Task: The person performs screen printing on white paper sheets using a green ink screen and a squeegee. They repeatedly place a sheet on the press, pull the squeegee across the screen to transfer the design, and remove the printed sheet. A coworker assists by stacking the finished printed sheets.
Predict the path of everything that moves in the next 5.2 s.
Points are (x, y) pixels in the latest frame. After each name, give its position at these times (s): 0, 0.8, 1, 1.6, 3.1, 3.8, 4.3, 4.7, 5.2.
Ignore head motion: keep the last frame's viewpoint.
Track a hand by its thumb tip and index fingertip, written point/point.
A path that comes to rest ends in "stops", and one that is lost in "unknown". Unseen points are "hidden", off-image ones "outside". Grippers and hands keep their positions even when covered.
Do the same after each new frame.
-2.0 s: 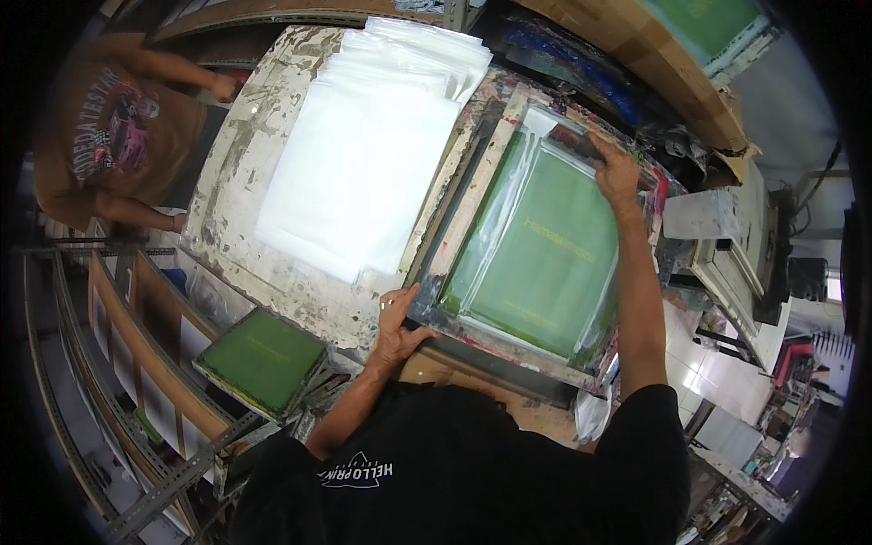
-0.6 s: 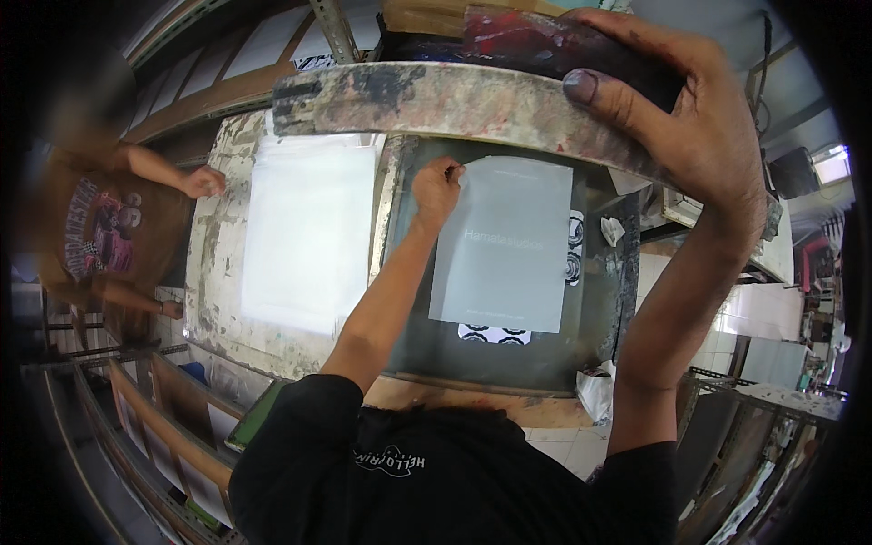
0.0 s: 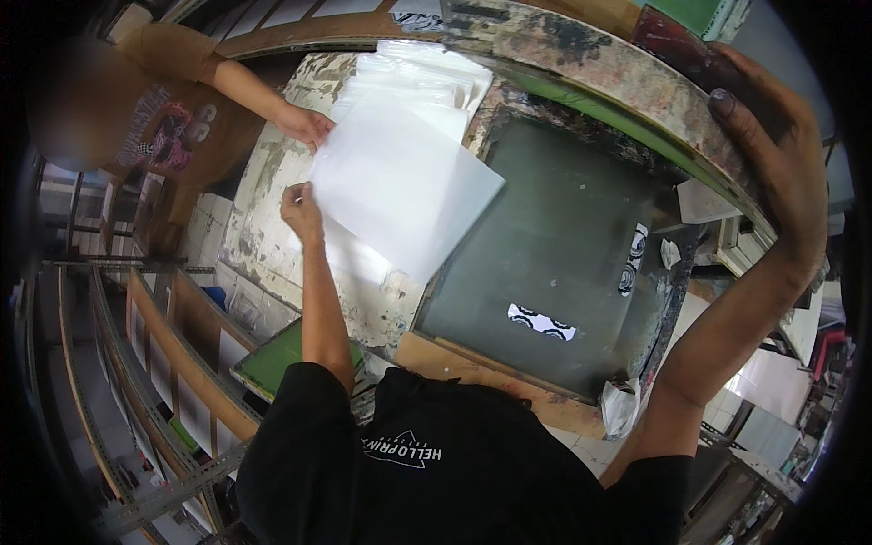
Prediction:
green mesh printing screen frame: (613, 102) (612, 99) (608, 96) (644, 109) (651, 130) (655, 126) (619, 123) (570, 235) (567, 230)
red ink-stained squeegee: (698, 61) (700, 61) (695, 59) (756, 113) hidden hidden (691, 105) (557, 296) (569, 247)
white translucent sheet: (405, 188) (293, 67) (293, 67) hidden hidden hidden hidden hidden hidden
white translucent sheet: hidden (380, 183) (385, 181) (534, 212) (568, 236) (569, 235) (575, 239) hidden hidden
left hand: (309, 183)/(304, 184) (406, 222)/(405, 222) (419, 227)/(417, 223) (565, 276)/(578, 234) (537, 313)/(570, 250) (537, 312)/(569, 248) (564, 297)/(561, 213) (477, 326)/(446, 262) (469, 328)/(444, 280)
right hand: (723, 102)/(715, 53) (713, 99)/(713, 55) (720, 98)/(715, 52) (697, 102)/(713, 64) (684, 96)/(703, 66) (692, 98)/(704, 69) (696, 148)/(714, 90) (567, 311)/(570, 275) (563, 264)/(567, 222)

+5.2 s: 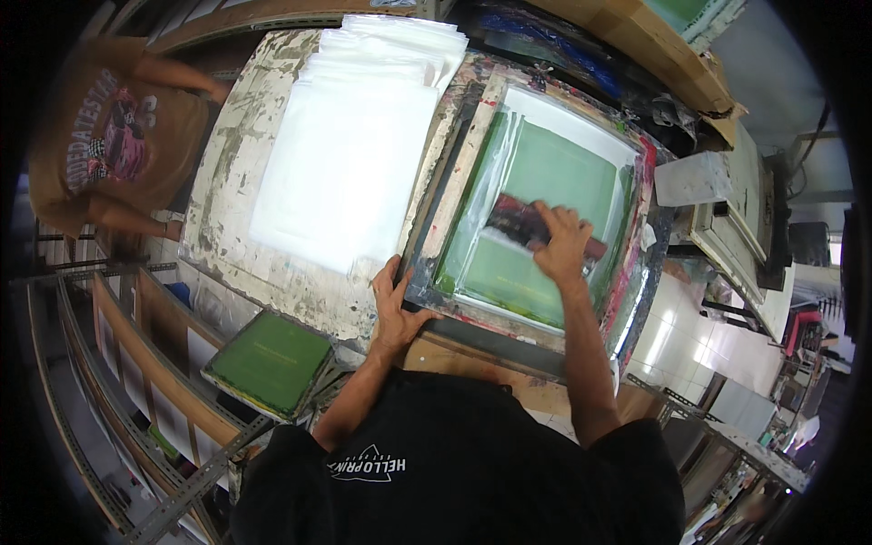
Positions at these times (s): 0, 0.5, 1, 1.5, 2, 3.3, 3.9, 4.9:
green mesh printing screen frame: (540, 211) (537, 215) (541, 218) (563, 214) (639, 110) (609, 90) (600, 90) (607, 84)
red ink-stained squeegee: (542, 229) (572, 121) (576, 140) (549, 305) (684, 77) (705, 62) (700, 56) (703, 54)
white translucent sheet: hidden hidden hidden hidden (537, 214) (342, 207) (298, 203) (298, 203)
white translucent sheet: hidden hidden hidden hidden hidden hidden (346, 162) (395, 178)
left hand: (441, 315)/(413, 267) (442, 321)/(413, 271) (442, 319)/(410, 270) (454, 298)/(403, 244) (503, 129)/(495, 114) (275, 191)/(261, 191) (389, 226)/(379, 215) (441, 240)/(426, 214)
right hand: (535, 245)/(540, 203) (575, 134)/(574, 98) (577, 149)/(568, 122) (554, 320)/(558, 276) (693, 122)/(710, 69) (725, 102)/(721, 60) (718, 96)/(723, 56) (720, 93)/(715, 54)

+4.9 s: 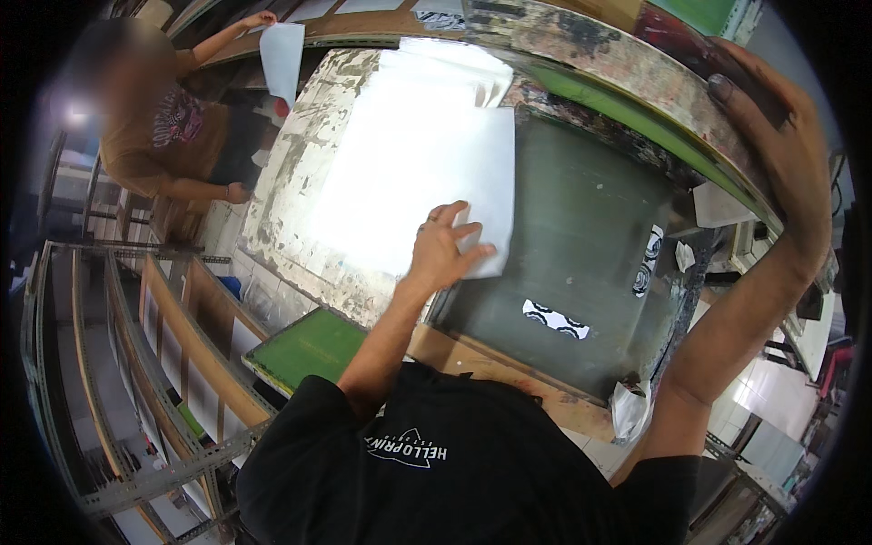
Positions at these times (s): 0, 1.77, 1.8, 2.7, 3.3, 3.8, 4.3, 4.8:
green mesh printing screen frame: (620, 93) (649, 116) (647, 115) (644, 118) (599, 205) (582, 228) stops
red ink-stained squeegee: (702, 52) (751, 106) (749, 105) (669, 187) (618, 231) (567, 299) (613, 152) (616, 148)
white translucent sheet: (443, 188) (581, 236) (580, 235) (585, 233) (563, 300) stops
left hand: (485, 249)/(473, 225) (577, 319)/(600, 279) (577, 317)/(600, 276) (554, 316)/(583, 259) (523, 289)/(458, 189) (484, 321)/(459, 272) (481, 328)/(459, 279) (482, 330)/(458, 279)
right hand: (720, 86)/(715, 50) (700, 82)/(700, 68) (699, 82)/(699, 69) (693, 80)/(700, 65) (640, 254)/(648, 206) (554, 311)/(558, 268) (610, 169)/(612, 132) (616, 159)/(608, 133)

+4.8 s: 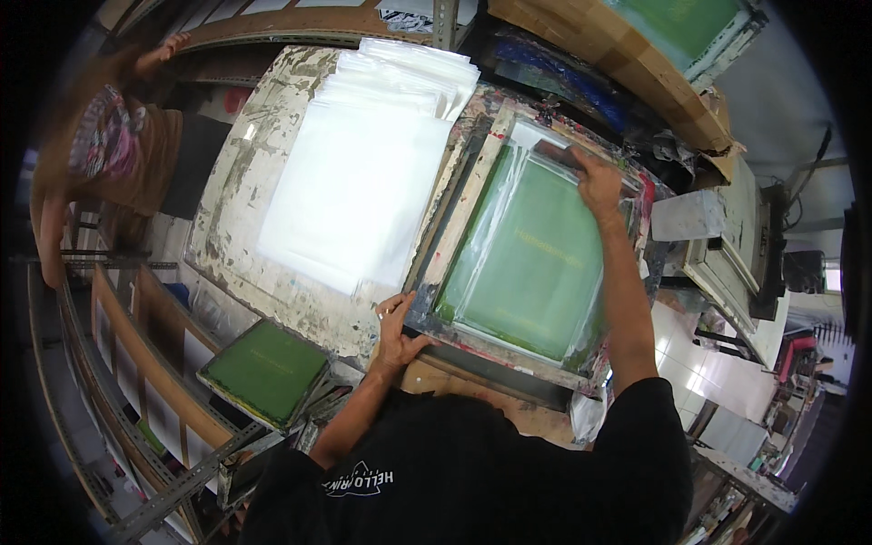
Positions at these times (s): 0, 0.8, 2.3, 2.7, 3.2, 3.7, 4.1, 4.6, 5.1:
green mesh printing screen frame: (538, 248) (609, 205) (615, 133) (618, 135) (624, 142) (656, 166) (663, 175) (653, 174) (646, 173)
red ink-stained squeegee: (579, 163) (651, 214) (695, 84) (691, 78) (693, 85) hidden hidden hidden hidden
white translucent sheet: (534, 338) (534, 338) (305, 242) (281, 72) stops
white translucent sheet: hidden hidden hidden (357, 183) (393, 193) (511, 231) (540, 242) stops
left hand: (440, 343)/(415, 293) (487, 201)/(464, 164) (269, 213)/(252, 212) (396, 258)/(390, 256) (420, 258)/(415, 253) (526, 298)/(538, 267) (541, 318)/(561, 287) unknown
right hand: (578, 174)/(572, 148) (640, 252)/(675, 191) (704, 115)/(710, 83) (704, 112)/(705, 80) (705, 117)/(706, 82) (704, 116)/(713, 104) (703, 117)/(710, 102) (697, 122)/(706, 110) (700, 115)/(701, 103)

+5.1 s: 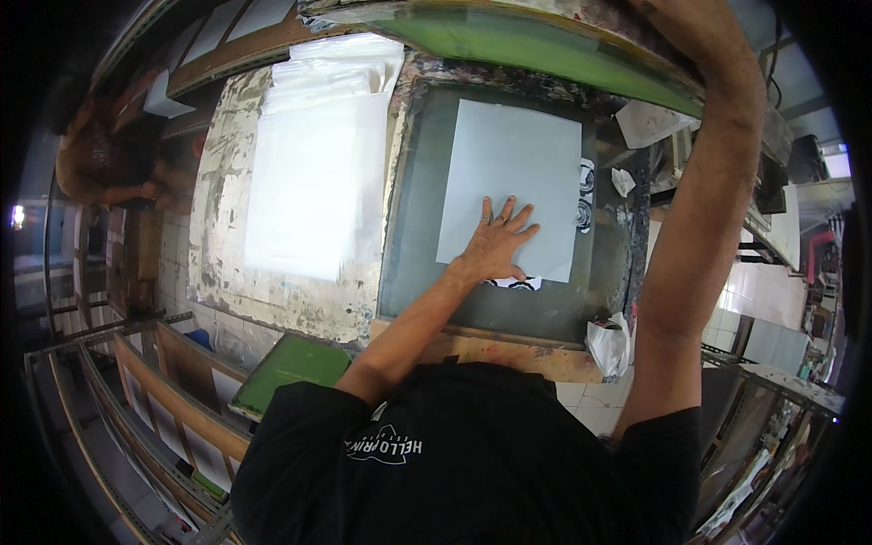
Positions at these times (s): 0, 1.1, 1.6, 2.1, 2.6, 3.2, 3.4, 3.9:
green mesh printing screen frame: (531, 44) (531, 41) (518, 53) (519, 56) (523, 60) (499, 171) (505, 185) (505, 181)
red ink-stained squeegee: hidden hidden outside (605, 1) (621, 5) (498, 222) (504, 259) (517, 168)
left hand: (521, 280)/(537, 227) (517, 283)/(535, 227) (510, 252)/(498, 190) (480, 258)/(473, 197) (479, 259)/(473, 199) (434, 275)/(375, 205) (434, 299)/(392, 249) (429, 303)/(398, 264)
right hand: outside outside (541, 8)/outside (547, 13)/outside (550, 6)/outside (530, 231)/(517, 190) (501, 265)/(488, 230) (520, 187)/(508, 146)

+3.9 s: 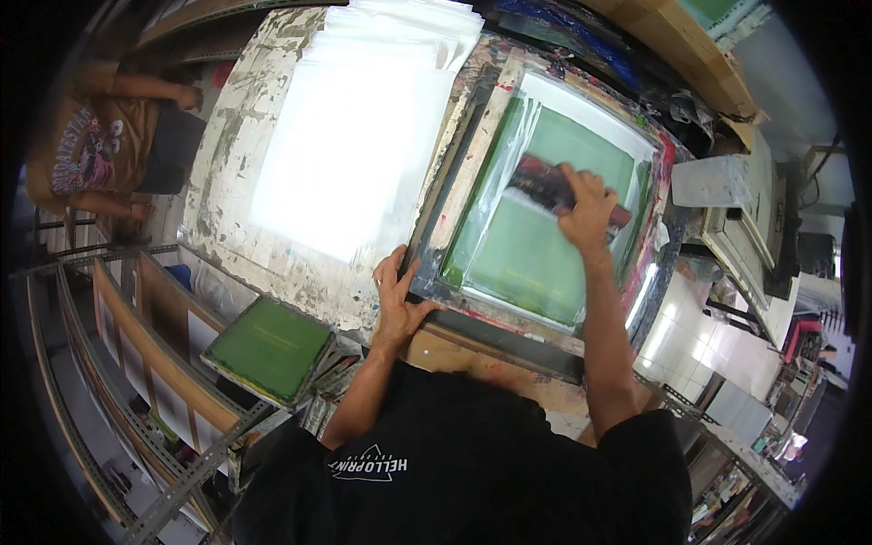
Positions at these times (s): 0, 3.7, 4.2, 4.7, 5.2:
green mesh printing screen frame: (552, 202) (692, 96) (708, 112) (720, 129) (702, 117)
white translucent sheet: hidden (381, 153) (534, 184) (552, 207) (552, 209)
left hand: (441, 305)/(420, 259) (417, 229)/(414, 222) (544, 267)/(562, 232) (553, 293)/(575, 259) (552, 297)/(574, 263)

